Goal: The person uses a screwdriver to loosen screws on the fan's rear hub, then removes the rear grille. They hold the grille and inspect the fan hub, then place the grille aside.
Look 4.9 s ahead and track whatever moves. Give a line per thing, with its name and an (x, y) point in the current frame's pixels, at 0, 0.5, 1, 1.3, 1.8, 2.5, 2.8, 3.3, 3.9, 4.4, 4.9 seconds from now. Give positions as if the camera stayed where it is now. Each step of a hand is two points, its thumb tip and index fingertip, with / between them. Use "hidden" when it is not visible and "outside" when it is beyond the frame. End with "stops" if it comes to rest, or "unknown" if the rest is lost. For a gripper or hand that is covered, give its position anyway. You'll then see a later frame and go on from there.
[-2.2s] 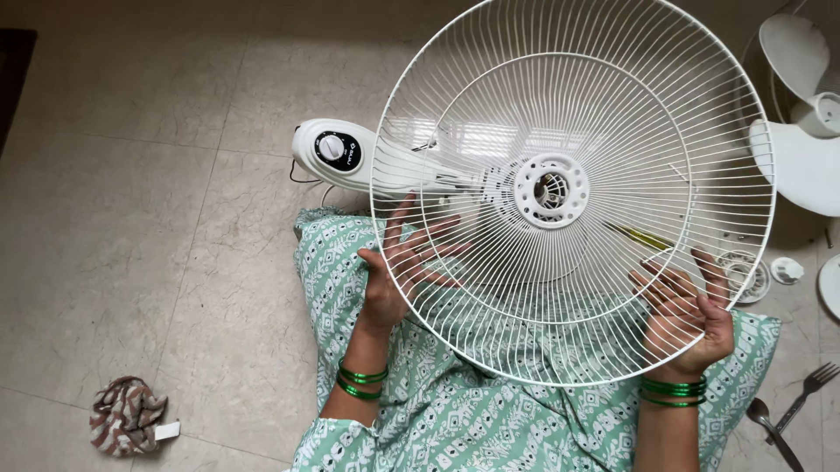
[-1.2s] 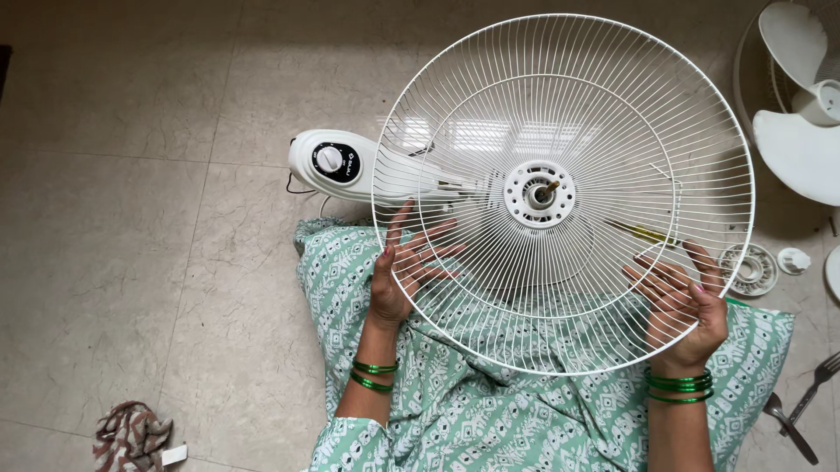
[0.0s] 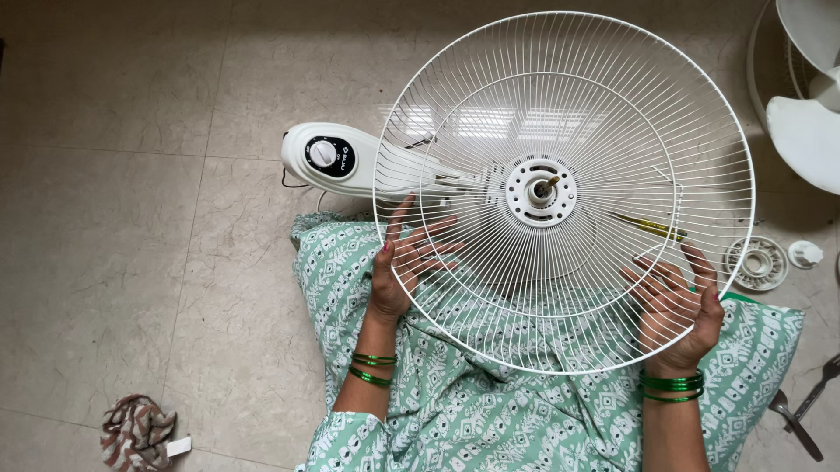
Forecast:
left hand: (389, 238)/(411, 193) (387, 246)/(409, 193) (383, 246)/(409, 194) (379, 227)/(402, 188) (381, 231)/(404, 194) (368, 231)/(389, 196) (366, 231)/(391, 196) (371, 231)/(399, 198) (368, 234)/(403, 199) (377, 233)/(405, 199) (376, 229)/(405, 198)
right hand: (713, 289)/(687, 255) (723, 286)/(685, 252) (723, 284)/(685, 252) (711, 290)/(683, 259) (742, 298)/(690, 251) (725, 276)/(707, 265) (732, 276)/(706, 256) (725, 273)/(697, 257) (729, 275)/(701, 255) (729, 272)/(698, 252) (729, 275)/(697, 262)

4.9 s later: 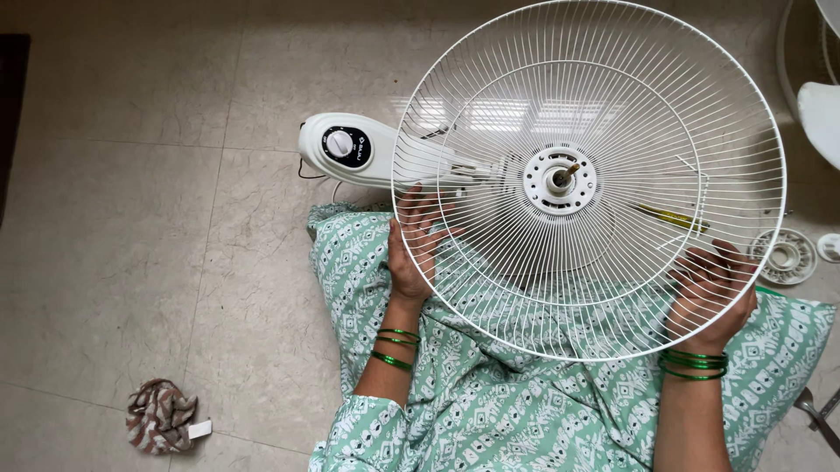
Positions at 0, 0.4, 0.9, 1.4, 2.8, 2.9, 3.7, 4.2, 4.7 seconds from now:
left hand: (391, 217)/(420, 186) (385, 214)/(416, 184) (385, 137)/(428, 116) (386, 118)/(428, 98) (383, 168)/(389, 128) (394, 172)/(396, 133) stops
right hand: (752, 265)/(718, 252) (751, 260)/(713, 248) (749, 256)/(717, 242) (747, 252)/(708, 242) (783, 293)/(775, 240) (774, 291)/(775, 237) (759, 291)/(778, 250) (755, 277)/(776, 240) (761, 278)/(780, 236)

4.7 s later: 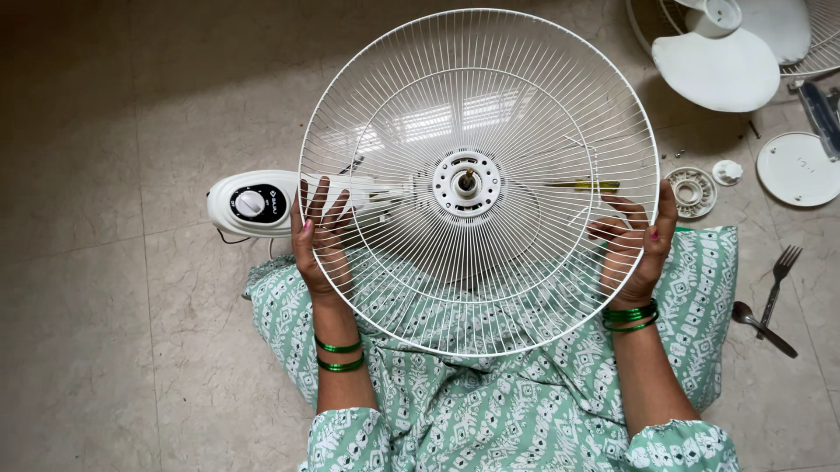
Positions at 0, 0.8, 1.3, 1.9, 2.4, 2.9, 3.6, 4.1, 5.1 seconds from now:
round white perforated lock nut: (689, 193) (689, 193) (689, 193) (691, 187) (683, 189) (742, 150) (626, 173) (496, 168) (467, 182)
left hand: (309, 222)/(302, 184) (307, 221)/(304, 180) (286, 222)/(308, 178) (289, 224)/(311, 185) (292, 222)/(316, 182) (288, 230)/(310, 190) (284, 226)/(306, 186) (276, 228)/(300, 186) (272, 229)/(296, 184)
right hand: (655, 228)/(663, 186) (655, 229)/(668, 182) (698, 222)/(674, 170) (667, 189)/(727, 162) (661, 205)/(695, 162) (720, 158)/(769, 144) (585, 217)/(687, 149) (490, 212)/(516, 144) (476, 229)/(475, 130)

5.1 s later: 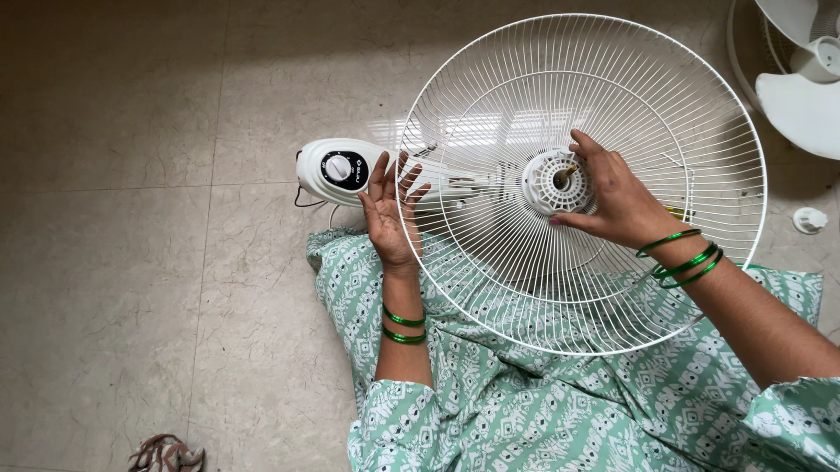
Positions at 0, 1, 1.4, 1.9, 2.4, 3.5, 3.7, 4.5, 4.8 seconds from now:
white wire fan grille: (571, 184) (575, 183) (577, 184) (588, 192) (605, 188) (625, 186) stops
round white perforated lock nut: (558, 182) (560, 182) (561, 182) (575, 190) (587, 183) stops
left hand: (359, 193)/(386, 154) (409, 192)/(391, 152) (410, 195)/(380, 155) (494, 191)/(472, 145) (602, 209)/(562, 133) (580, 221)/(598, 126) (605, 215)/(567, 115) (576, 224)/(572, 115) (576, 230)/(579, 120)
right hand: (552, 230)/(575, 132) (557, 225)/(571, 121) (551, 230)/(580, 114) outside (813, 171)/(789, 153) (792, 178)/(777, 153) stops

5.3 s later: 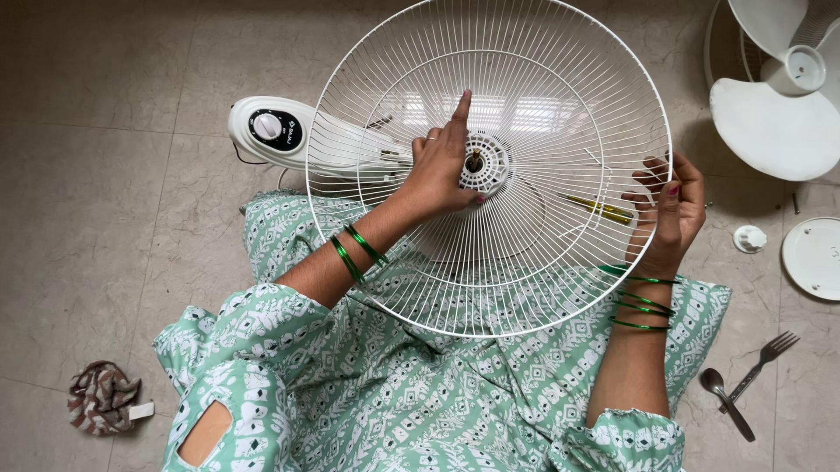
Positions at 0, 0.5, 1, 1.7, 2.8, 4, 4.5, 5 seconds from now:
white wire fan grille: (484, 165) (488, 166) (486, 166) (483, 165) (483, 167) (476, 161) (451, 155) (449, 154)
round white perforated lock nut: (479, 164) (479, 167) (479, 164) (477, 165) (477, 167) (448, 158) (458, 156) (453, 153)
left hand: (484, 202)/(465, 95) (481, 218)/(483, 99) (487, 198)/(474, 91) (490, 199)/(476, 95) (480, 208)/(476, 106) (293, 144)/(280, 108) (293, 155)/(314, 126) (288, 159)/(313, 127)
right hand: (672, 182)/(671, 155) (671, 184)/(671, 157) (670, 183)/(669, 157) (668, 184)/(670, 157) (667, 186)/(667, 158) (472, 191)/(486, 96) (458, 177)/(503, 84) (446, 199)/(479, 96)

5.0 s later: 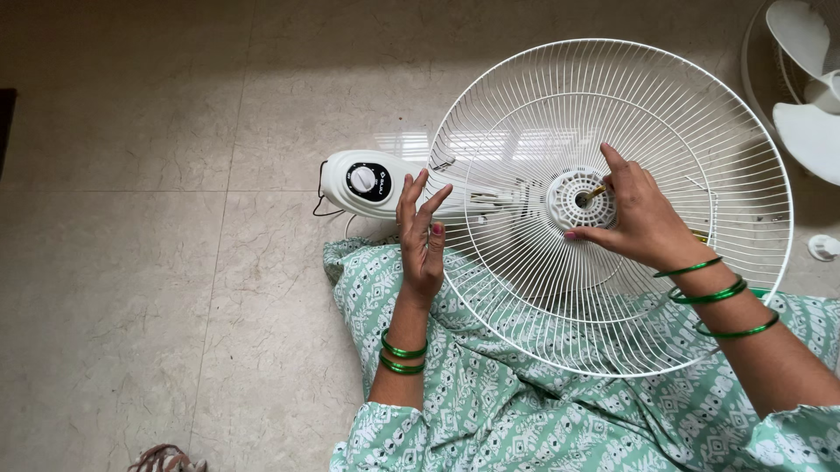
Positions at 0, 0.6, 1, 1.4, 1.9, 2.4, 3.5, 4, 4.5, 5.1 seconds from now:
left hand: (439, 224)/(450, 188) (435, 222)/(449, 189) (437, 222)/(451, 190) (435, 222)/(450, 187) (437, 221)/(435, 180) (441, 221)/(430, 178) (444, 222)/(421, 178) stops
right hand: (570, 245)/(605, 144) (580, 245)/(594, 142) (551, 228)/(612, 148) (580, 249)/(593, 147) (568, 247)/(606, 145) (576, 249)/(591, 145) (552, 223)/(613, 146) (585, 237)/(600, 135) (554, 236)/(620, 138) (587, 240)/(588, 145)

